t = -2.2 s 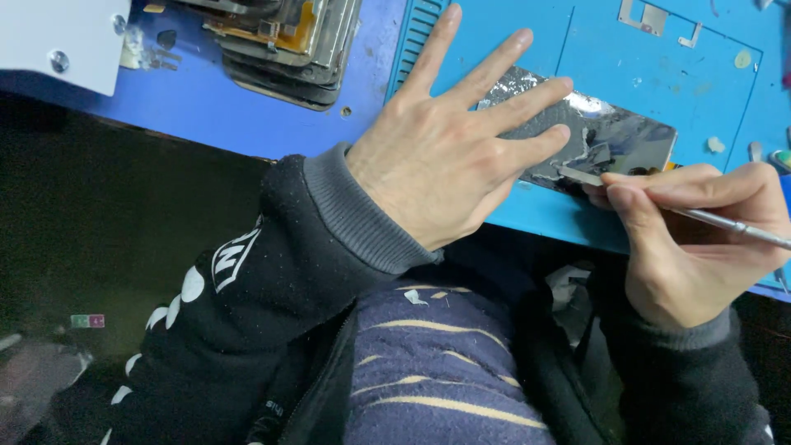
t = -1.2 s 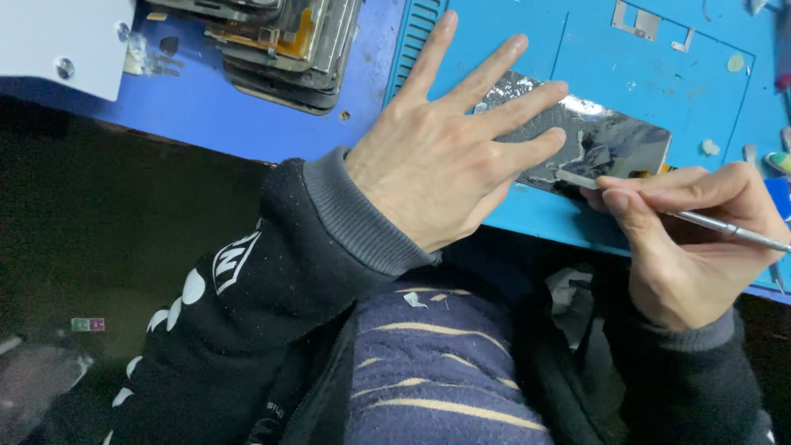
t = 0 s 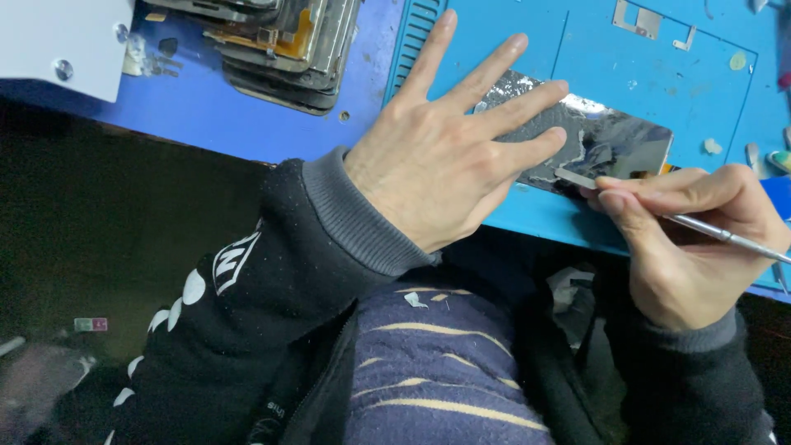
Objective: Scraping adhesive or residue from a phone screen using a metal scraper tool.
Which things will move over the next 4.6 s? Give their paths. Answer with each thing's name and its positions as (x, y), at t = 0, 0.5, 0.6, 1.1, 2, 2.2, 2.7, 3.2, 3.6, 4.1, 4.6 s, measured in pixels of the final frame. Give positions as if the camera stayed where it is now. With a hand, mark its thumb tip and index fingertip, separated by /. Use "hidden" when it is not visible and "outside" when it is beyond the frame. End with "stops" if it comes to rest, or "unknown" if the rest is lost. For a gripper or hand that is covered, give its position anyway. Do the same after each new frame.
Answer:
metal scraper tool: (682, 220) (676, 223) (686, 224) (684, 222) (694, 208) (693, 210) (688, 212) (678, 212) (692, 216) (685, 218) (680, 215)
right hand: (609, 181)/(660, 207) (604, 186)/(652, 207) (613, 182)/(660, 209) (612, 187)/(658, 209) (631, 177)/(689, 178) (630, 185)/(679, 199) (631, 190)/(670, 202) (615, 187)/(656, 207) (620, 181)/(667, 212) (614, 183)/(662, 212) (611, 179)/(655, 207)

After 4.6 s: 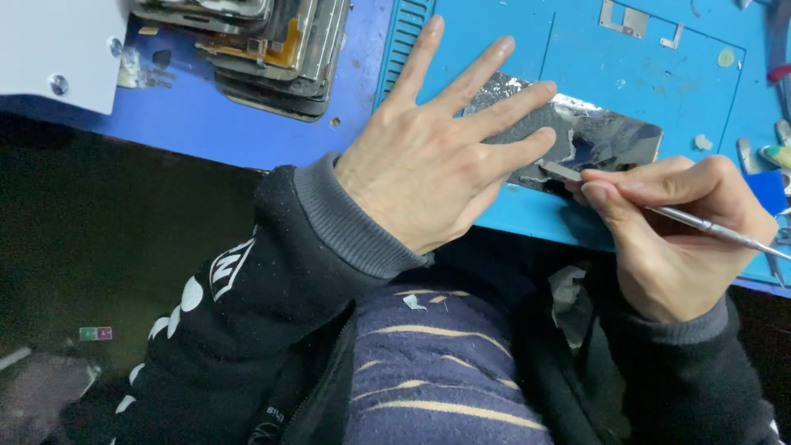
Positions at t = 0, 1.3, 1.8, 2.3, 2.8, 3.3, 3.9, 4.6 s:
metal scraper tool: (671, 213) (672, 213) (679, 223) (668, 223) (674, 226) (673, 227) (672, 230) (660, 227)
right hand: (602, 178)/(647, 205) (611, 187)/(658, 214) (614, 192)/(655, 218) (604, 192)/(647, 215) (610, 190)/(653, 214) (605, 196)/(648, 221) (604, 194)/(649, 217) (596, 193)/(638, 218)

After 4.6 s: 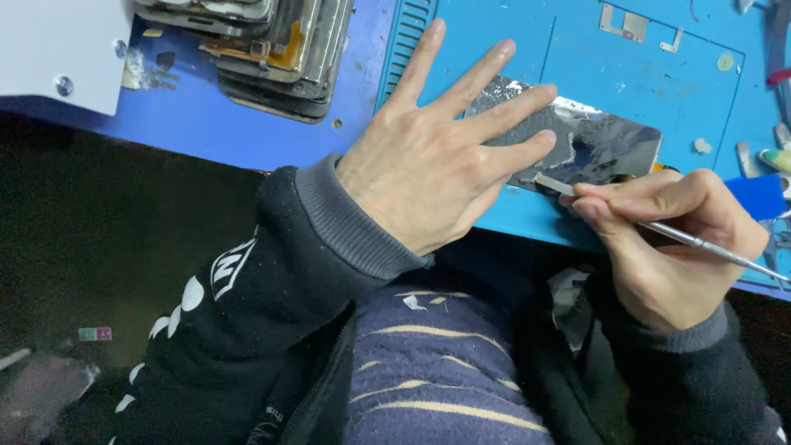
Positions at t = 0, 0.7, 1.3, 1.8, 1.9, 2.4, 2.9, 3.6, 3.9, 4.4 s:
metal scraper tool: (661, 229) (674, 232) (672, 230) (671, 226) (695, 221) (673, 223) (674, 223) (666, 221) (663, 225) (669, 227)
right hand: (597, 194)/(639, 220) (600, 194)/(638, 214) (596, 194)/(642, 219) (603, 193)/(652, 215) (616, 192)/(666, 211) (604, 193)/(652, 210) (603, 190)/(645, 208) (598, 194)/(640, 211) stops

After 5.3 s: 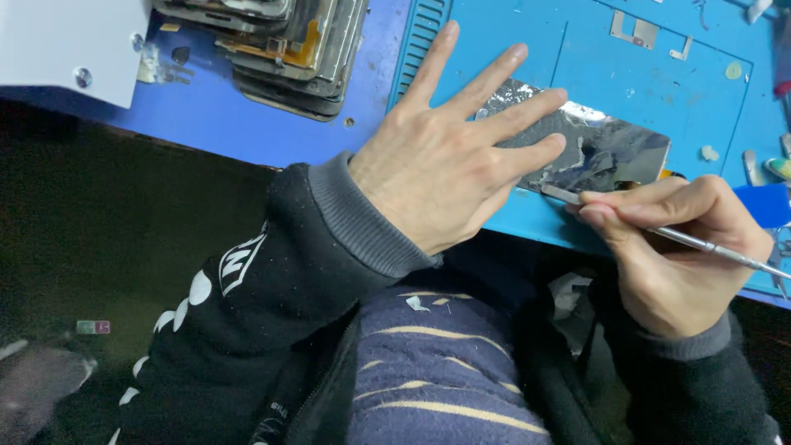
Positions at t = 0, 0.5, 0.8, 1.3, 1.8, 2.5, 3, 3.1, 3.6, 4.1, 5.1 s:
metal scraper tool: (670, 234) (670, 232) (670, 232) (664, 234) (660, 237) (671, 238) (663, 238) (671, 239) (672, 235) (670, 237) (694, 218)
right hand: (597, 201)/(638, 218) (598, 201)/(641, 216) (599, 200)/(638, 215) (593, 202)/(636, 216) (586, 198)/(626, 215) (593, 203)/(634, 216) (587, 205)/(630, 215) (590, 207)/(632, 217) (593, 205)/(633, 215) (589, 201)/(633, 213) (617, 190)/(662, 195)

